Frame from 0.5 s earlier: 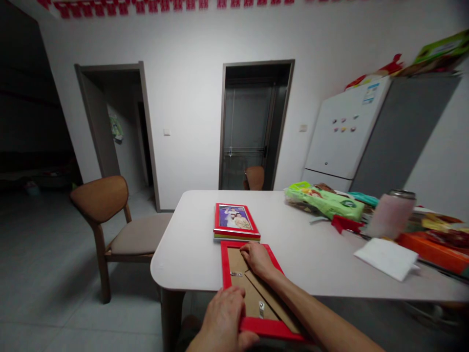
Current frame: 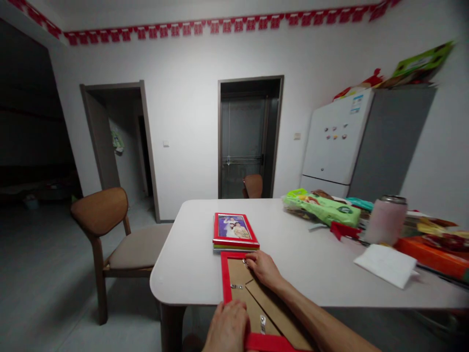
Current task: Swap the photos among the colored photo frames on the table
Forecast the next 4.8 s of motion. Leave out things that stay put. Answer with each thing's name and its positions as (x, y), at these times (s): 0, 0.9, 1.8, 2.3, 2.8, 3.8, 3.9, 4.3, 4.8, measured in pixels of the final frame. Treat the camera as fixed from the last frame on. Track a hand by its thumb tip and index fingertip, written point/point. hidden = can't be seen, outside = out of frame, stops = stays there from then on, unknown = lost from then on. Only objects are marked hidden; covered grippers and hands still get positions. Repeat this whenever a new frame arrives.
red photo frame with photo of couple in red and black: (256, 301) (285, 268) (313, 267) stops
red photo frame for purple photo: (234, 229) (234, 229) (234, 229) (235, 231) (260, 271) (247, 294) stops
left hand: outside/(253, 313) (297, 307)/(289, 293) (291, 282)/(285, 268) (230, 247)/(229, 249) (263, 288)/(257, 265) (283, 345)/(281, 316) outside/(265, 310) outside/(235, 305) outside/(234, 305)
right hand: (250, 259)/(246, 260) (286, 297)/(267, 290) (324, 258)/(318, 255) (238, 250)/(232, 243) (262, 253)/(260, 235) (267, 286)/(258, 274) (267, 286)/(258, 276) (259, 278)/(255, 278) (238, 305)/(232, 301)

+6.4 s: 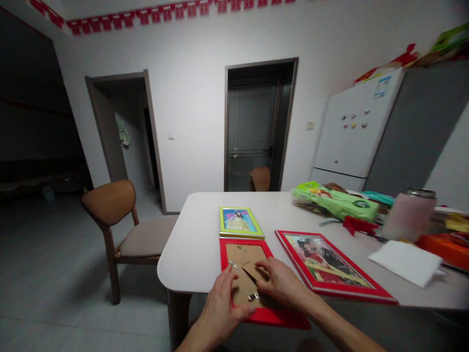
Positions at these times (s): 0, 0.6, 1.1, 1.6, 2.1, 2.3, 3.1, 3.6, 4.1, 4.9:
brown backing board with stand: (252, 276) (222, 273) (203, 272) (190, 263) (190, 263) (190, 263) (190, 263) (190, 263) (190, 263) (201, 271)
purple wedding photo with cream back: hidden (255, 276) (255, 276) (252, 263) (219, 265) (222, 271) (224, 270) (245, 257) (261, 273) (260, 274)
right hand: (262, 279)/(254, 266) (256, 263)/(254, 253) (279, 269)/(277, 253) (274, 256)/(274, 239) (280, 265)/(279, 253) (281, 268)/(279, 260) (236, 269)/(228, 262) (256, 256)/(247, 251) (274, 261)/(263, 255) (228, 273)/(227, 261)

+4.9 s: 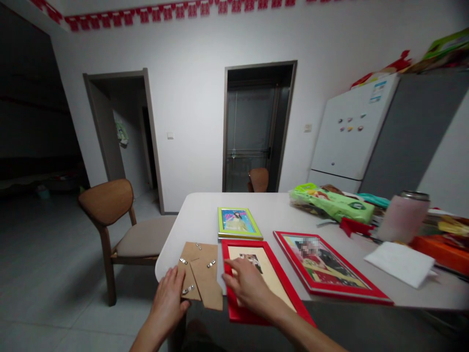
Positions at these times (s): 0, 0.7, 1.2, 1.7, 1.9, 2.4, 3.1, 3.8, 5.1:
red photo frame for purple photo: (260, 280) (259, 279) (257, 278) (259, 279) (258, 280) (256, 278) (257, 280) (256, 285) (329, 254)
brown backing board with stand: (200, 272) (254, 277) (260, 278) (262, 280) (263, 281) (258, 277) (252, 271) (254, 282) hidden
purple wedding photo with cream back: (258, 275) hidden hidden hidden hidden hidden hidden hidden (329, 252)
left hand: (183, 305)/(186, 272) (243, 310)/(241, 279) (256, 311)/(249, 287) (264, 327)/(250, 287) (263, 328)/(249, 288) (263, 327)/(250, 290) (263, 328)/(251, 288) (258, 342)/(246, 293) (317, 280)/(317, 257)
right hand: (227, 274)/(225, 262) (277, 296)/(263, 278) (272, 290)/(265, 277) (271, 273)/(271, 277) (273, 274)/(271, 275) (267, 300)/(256, 298) (247, 273)/(235, 267) (245, 248)/(246, 251) (358, 257)/(353, 249)

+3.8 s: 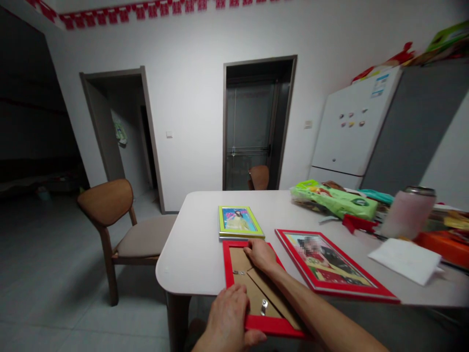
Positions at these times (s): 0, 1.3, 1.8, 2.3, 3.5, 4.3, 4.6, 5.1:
red photo frame for purple photo: (259, 286) (333, 252) (321, 254) (327, 256) stops
purple wedding photo with cream back: hidden (333, 250) (320, 252) (327, 254) stops
lime green photo frame: (240, 221) (240, 221) (240, 221) (239, 227) (257, 285) stops
tan backing board with stand: hidden hidden hidden hidden (263, 284) (259, 284) (254, 282) (253, 285)
left hand: (262, 344)/(248, 294) (321, 279)/(321, 255) (281, 276)/(274, 256) (238, 252)/(235, 249) (285, 328)/(286, 309) (253, 343)/(246, 295) (255, 344)/(249, 304) (259, 345)/(250, 305)
right hand: (247, 247)/(248, 250) (363, 255)/(357, 246) (319, 243)/(313, 234) (246, 247)/(241, 241) (281, 281)/(272, 273) (272, 271)/(267, 271) (242, 274)/(239, 276) (246, 255)/(241, 254)

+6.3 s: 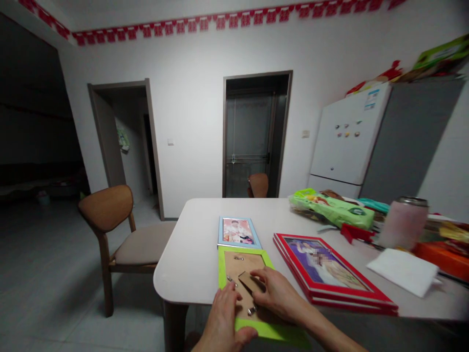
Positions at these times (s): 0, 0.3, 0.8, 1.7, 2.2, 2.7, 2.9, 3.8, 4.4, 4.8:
tan backing board with stand: (249, 284) (244, 278) (213, 267) (184, 274) stops
blue photo of woman in yellow dress with cream back: hidden hidden (254, 286) (251, 276) (212, 275) (217, 286) (218, 285) (214, 264) (234, 260) (241, 270)
left hand: (247, 335)/(243, 297) (237, 317)/(233, 281) (197, 266)/(193, 256) (264, 314)/(259, 278) (194, 282)/(193, 264) (194, 300)/(195, 282) (200, 306)/(200, 283) (208, 283)/(219, 266) (217, 262)/(222, 255) (241, 303)/(232, 277)
right hand: (258, 290)/(250, 280) (258, 289)/(250, 280) (254, 271)/(252, 259) (270, 272)/(266, 251) (278, 276)/(275, 259) (280, 281)/(275, 268) (280, 282)/(276, 271) (253, 284)/(244, 268) (250, 270)/(242, 266) unknown

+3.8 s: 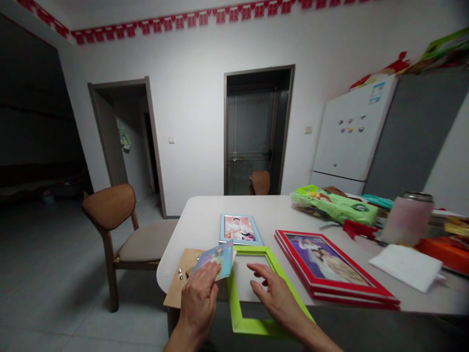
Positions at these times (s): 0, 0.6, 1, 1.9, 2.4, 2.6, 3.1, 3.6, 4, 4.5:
tan backing board with stand: (183, 277) (183, 277) (183, 277) (183, 277) (194, 269) (199, 270) (258, 285) (258, 280) (261, 282) (253, 281)
blue photo of woman in yellow dress with cream back: (215, 261) (235, 256) (243, 266) (257, 286) (260, 285) (260, 285) hidden hidden hidden hidden
left hand: (210, 279)/(220, 263) (219, 259)/(223, 252) (242, 299)/(233, 273) (242, 334)/(237, 291) (180, 303)/(183, 277) (201, 303)/(201, 276) (258, 320)/(254, 300) (263, 344)/(255, 307) (259, 337)/(251, 297) (255, 341)/(249, 298)
right hand: (255, 280)/(246, 265) (252, 266)/(244, 262) unknown

